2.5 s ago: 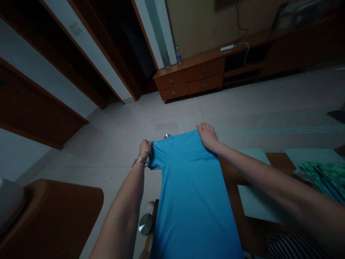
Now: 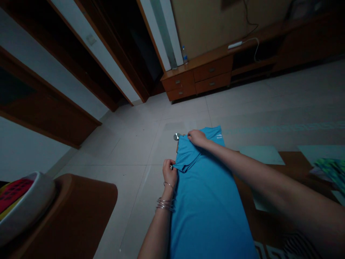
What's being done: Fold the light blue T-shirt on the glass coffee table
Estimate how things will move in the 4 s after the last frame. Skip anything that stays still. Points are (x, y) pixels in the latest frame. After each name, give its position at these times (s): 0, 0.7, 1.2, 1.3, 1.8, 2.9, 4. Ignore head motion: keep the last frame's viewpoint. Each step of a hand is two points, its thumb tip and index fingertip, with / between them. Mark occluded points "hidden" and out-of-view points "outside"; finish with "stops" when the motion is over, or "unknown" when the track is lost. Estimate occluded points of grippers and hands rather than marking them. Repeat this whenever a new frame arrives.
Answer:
light blue T-shirt: (208, 196) (205, 196) (203, 195) (203, 194) (205, 208) (215, 251) outside
left hand: (174, 167)/(176, 165) (169, 169)/(172, 160) (187, 174)/(185, 161) (187, 174)/(185, 162) (175, 181)/(172, 172) outside outside
right hand: (189, 138)/(189, 137) (178, 134)/(180, 130) (195, 144)/(193, 139) (200, 140)/(199, 136) (226, 147)/(223, 141) outside unknown

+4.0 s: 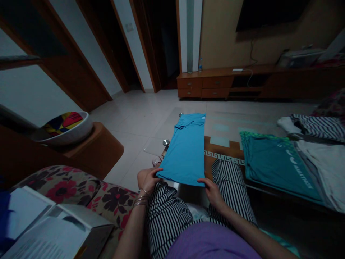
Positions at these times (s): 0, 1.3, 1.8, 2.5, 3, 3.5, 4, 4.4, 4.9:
light blue T-shirt: (187, 150) (191, 158) (192, 133) (189, 138) stops
left hand: (161, 179)/(163, 170) (153, 170)/(153, 171) (173, 119)/(171, 120) (179, 117)/(177, 118) (175, 127)/(174, 126) (171, 150)/(171, 150) (168, 149)/(168, 150) (176, 142)/(177, 136) (179, 142)/(178, 135)
right hand: (206, 190)/(198, 182) (215, 183)/(214, 186) (212, 122)/(212, 123) (203, 119)/(203, 120) (208, 124)/(207, 123) (208, 151)/(208, 151) (209, 151)/(208, 153) (206, 146)/(205, 144) (196, 140)/(195, 135)

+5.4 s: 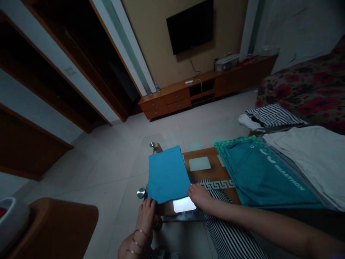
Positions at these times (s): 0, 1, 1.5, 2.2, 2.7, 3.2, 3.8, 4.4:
light blue T-shirt: (168, 175) (161, 171) (196, 167) (158, 195) (160, 195) (162, 188) (169, 192) (166, 187)
left hand: (152, 209)/(157, 202) (121, 159)/(122, 157) (152, 179)/(147, 174) (152, 230)/(151, 228) (155, 236)/(154, 233) (170, 195)/(176, 189) (181, 175)/(185, 176) (163, 169)/(163, 167)
right hand: (192, 196)/(191, 196) (181, 134)/(175, 132) (188, 108)/(181, 107) (142, 180)/(138, 178) (193, 194)/(195, 190) (187, 195)/(187, 192) (192, 198)/(189, 189) (184, 171)/(180, 165)

